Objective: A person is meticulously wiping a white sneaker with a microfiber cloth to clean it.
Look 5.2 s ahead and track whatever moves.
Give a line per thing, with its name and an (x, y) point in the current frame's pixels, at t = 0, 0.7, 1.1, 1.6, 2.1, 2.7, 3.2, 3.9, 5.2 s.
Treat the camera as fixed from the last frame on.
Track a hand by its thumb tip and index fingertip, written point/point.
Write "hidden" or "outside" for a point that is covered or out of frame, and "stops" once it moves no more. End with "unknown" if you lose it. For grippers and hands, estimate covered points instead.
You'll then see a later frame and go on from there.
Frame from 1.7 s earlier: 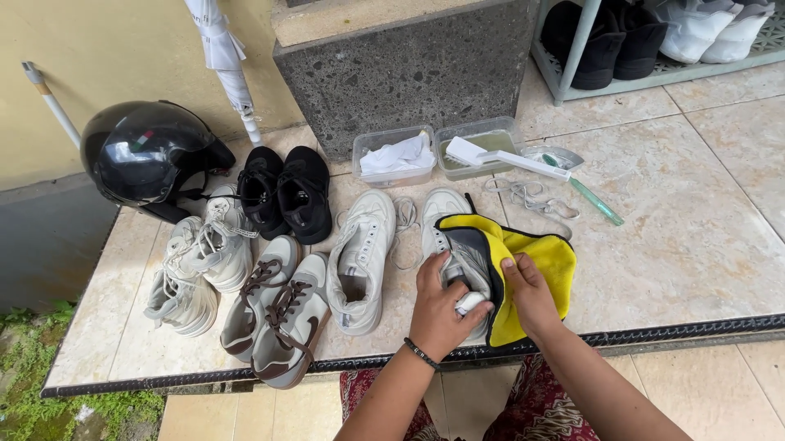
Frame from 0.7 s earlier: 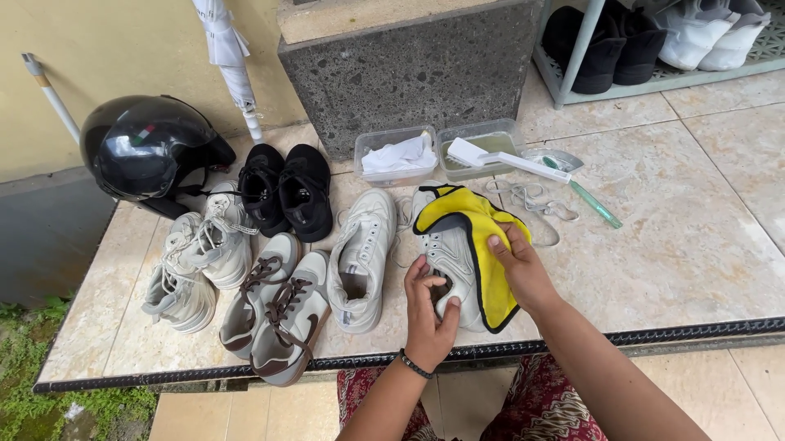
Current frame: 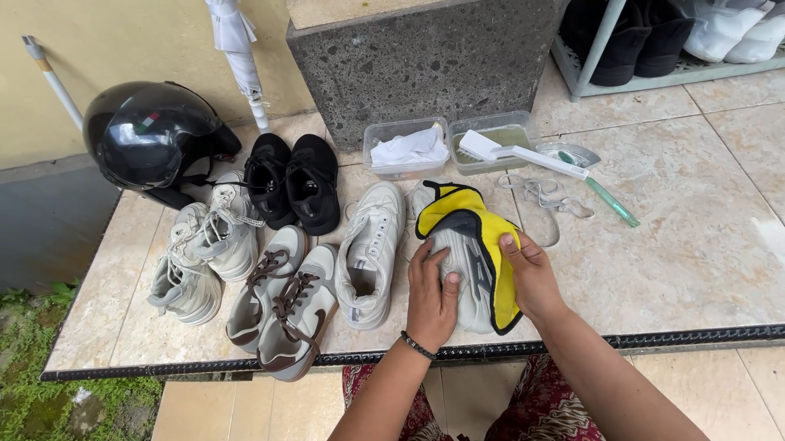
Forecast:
yellow and grey microfiber cloth: (481, 243) (476, 231) (488, 263) (457, 230) (467, 229) (483, 257) (502, 229) (493, 230) (511, 246)
white unlaced sneaker: (459, 262) (456, 257) (450, 254) (464, 263) (469, 266) (470, 261) (484, 264) (480, 265) (473, 271)
left hand: (452, 272)/(448, 252) (469, 285)/(458, 257) (467, 281)/(459, 258) (473, 289)/(455, 264) (477, 282)/(459, 259) (491, 285)/(454, 250) (462, 312)/(479, 258) (469, 313)/(444, 263) (447, 322)/(457, 291)
right hand: (505, 232)/(489, 236) (462, 230)/(470, 215) (478, 263)/(477, 264) (468, 244)/(463, 233) (460, 242)/(457, 221) (482, 268)/(476, 249) (486, 243)/(501, 211) (494, 233)/(495, 226) (495, 233)/(505, 220)

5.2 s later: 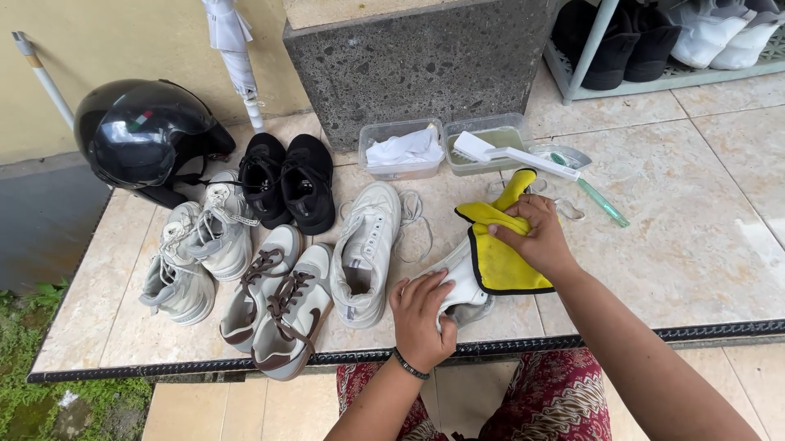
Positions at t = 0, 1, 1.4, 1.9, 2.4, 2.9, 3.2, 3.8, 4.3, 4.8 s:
yellow and grey microfiber cloth: (505, 243) (484, 261) (538, 188) (493, 255) (504, 220) (487, 244) (494, 265) (486, 269) (496, 250) (501, 227)
left hand: (443, 317)/(453, 286) (454, 321)/(443, 298) (452, 321)/(443, 294) (453, 322)/(442, 295) (450, 319)/(441, 293) (452, 321)/(438, 292) (456, 318)/(432, 293) (446, 313)/(418, 296) (454, 324)/(431, 291) (452, 325)/(442, 282)
right hand: (490, 231)/(500, 218) (453, 279)/(454, 266) (538, 197)/(535, 183) (448, 300)/(443, 276) (498, 241)/(492, 223) (473, 273)/(461, 245) (457, 277)/(450, 267) (434, 314)/(435, 309) (463, 277)/(458, 258) (505, 210)/(506, 206)

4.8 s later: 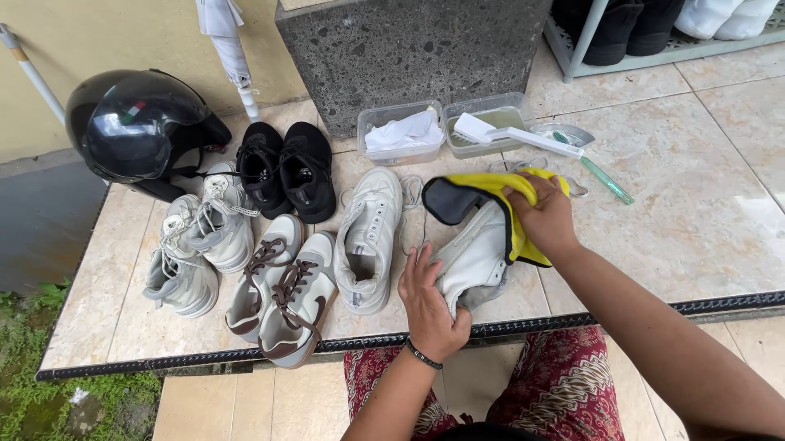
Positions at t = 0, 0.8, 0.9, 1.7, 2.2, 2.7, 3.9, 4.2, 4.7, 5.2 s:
yellow and grey microfiber cloth: (503, 208) (536, 217) (528, 224) (529, 208) (575, 225) (528, 235) (513, 256) (504, 250) (536, 238) (430, 290)
white unlaced sneaker: (476, 251) (479, 251) (477, 245) (479, 236) (471, 235) (465, 242) (466, 233) (470, 234) (472, 233) (472, 227)
left hand: (456, 307)/(445, 265) (457, 305)/(447, 254) (454, 302)/(446, 251) (452, 297)/(449, 253) (417, 273)/(424, 245) (443, 280)/(442, 256) (450, 266)/(453, 264) (461, 273)/(461, 271) (459, 270)/(457, 271) (402, 272)/(393, 239)
right hand: (506, 191)/(507, 187) (492, 217)/(501, 195) (486, 227)/(498, 208) (522, 184)/(538, 188) (581, 203)/(593, 190) (528, 215)/(540, 217) (477, 303)/(485, 272) (504, 249)/(507, 243) (551, 229)/(545, 220) (480, 250)/(477, 227)

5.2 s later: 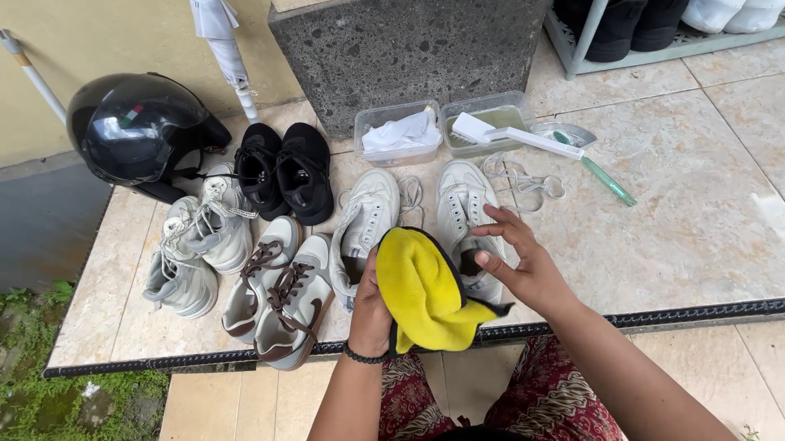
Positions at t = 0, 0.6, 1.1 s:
yellow and grey microfiber cloth: (427, 294) (466, 306) (468, 304)
left hand: (398, 275)/(389, 242) (440, 266)/(415, 252) (451, 263)/(458, 273)
right hand: (477, 254)/(474, 231) (480, 261)/(476, 242) (486, 267)/(478, 258)

